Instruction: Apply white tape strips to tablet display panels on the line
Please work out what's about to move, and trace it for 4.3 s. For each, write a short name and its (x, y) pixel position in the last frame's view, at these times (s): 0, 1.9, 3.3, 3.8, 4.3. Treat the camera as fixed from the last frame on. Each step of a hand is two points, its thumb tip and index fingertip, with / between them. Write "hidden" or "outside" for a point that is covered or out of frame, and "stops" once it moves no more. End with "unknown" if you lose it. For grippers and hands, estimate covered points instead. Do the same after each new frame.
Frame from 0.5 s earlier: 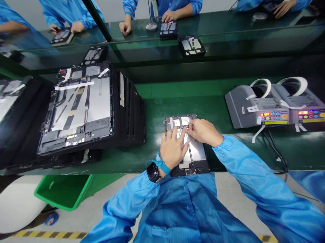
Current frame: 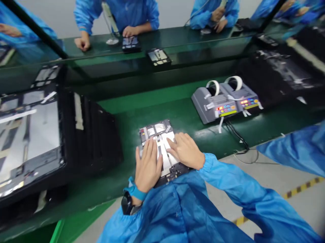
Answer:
black tray holding a taped panel: (28, 142) (56, 98) (80, 101) (62, 113) (73, 118)
right hand: (170, 149)/(169, 138) (12, 97)/(46, 94) (72, 98)/(81, 101) (30, 114)/(55, 104) (37, 134)/(74, 112)

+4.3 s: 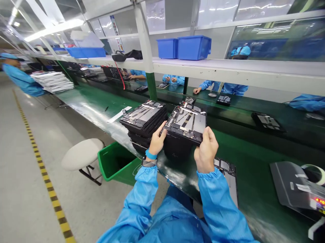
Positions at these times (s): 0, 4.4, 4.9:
black tray holding a taped panel: (186, 123) (141, 112) (133, 108)
tall stack of black panel trays: (180, 143) (140, 126) (135, 119)
left hand: (165, 129)/(166, 121) (126, 128)/(134, 128) (119, 123)/(129, 122)
right hand: (206, 127)/(206, 125) (157, 129)/(161, 127) (150, 125)/(155, 125)

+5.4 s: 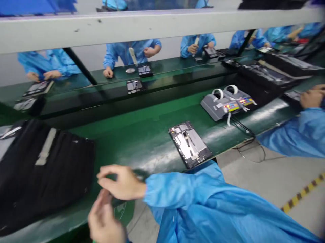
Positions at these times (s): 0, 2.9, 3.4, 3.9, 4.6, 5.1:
short stack of black panel trays: (267, 74) (271, 71) (267, 72) (267, 71) (285, 62) (208, 99)
right hand: (97, 176)/(98, 171) (283, 83)/(274, 81) (280, 85)/(272, 83) (280, 83)/(272, 81) (311, 72)/(297, 65) (229, 108)/(223, 105)

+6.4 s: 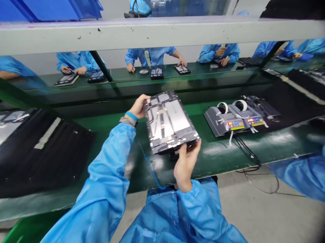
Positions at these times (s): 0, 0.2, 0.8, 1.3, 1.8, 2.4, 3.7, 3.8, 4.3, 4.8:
tablet display panel with silver back: (176, 142) (176, 142) (176, 142) (176, 142) (172, 147) (176, 152) stops
short stack of black panel trays: (170, 124) (200, 119) (204, 122) stops
white tape strip: (231, 138) (231, 138) (231, 138) (231, 138) (231, 138) hidden (181, 162) stops
left hand: (149, 97)/(150, 102) (179, 95)/(178, 100) (188, 103)/(186, 107) (185, 103)/(184, 109) (160, 130)/(158, 126) (155, 143)/(153, 140) (171, 152)/(171, 157) (172, 157)/(171, 162) (175, 161)/(173, 162) (172, 158)/(170, 159)
right hand: (185, 144)/(199, 137) (215, 138)/(223, 132) (216, 136)/(222, 135) (218, 145)/(222, 144) (188, 158)/(190, 153) unknown

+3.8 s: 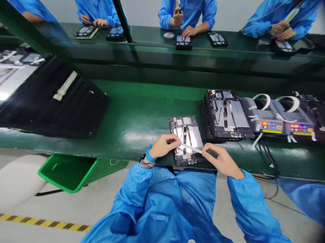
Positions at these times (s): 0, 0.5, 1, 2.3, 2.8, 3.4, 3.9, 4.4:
white tape strip: (191, 148) (192, 150) (191, 149) (191, 149) (183, 134) (182, 131) stops
left hand: (183, 142)/(180, 146) (185, 147)/(181, 147) (183, 143)/(179, 144) (180, 151)/(180, 153) (173, 136)/(172, 138) (171, 134)/(172, 134) stops
right hand: (202, 151)/(204, 156) (203, 153)/(204, 158) (201, 151)/(203, 157) (199, 147)/(200, 151) (191, 130)/(193, 135) (191, 128)/(192, 131) stops

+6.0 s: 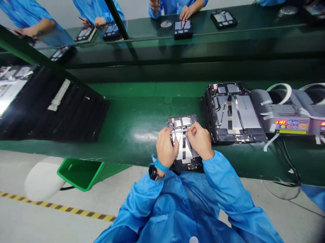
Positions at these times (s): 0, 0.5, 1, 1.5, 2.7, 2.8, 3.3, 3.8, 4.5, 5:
left hand: (176, 139)/(175, 130) (194, 159)/(193, 143) (194, 155)/(191, 140) stops

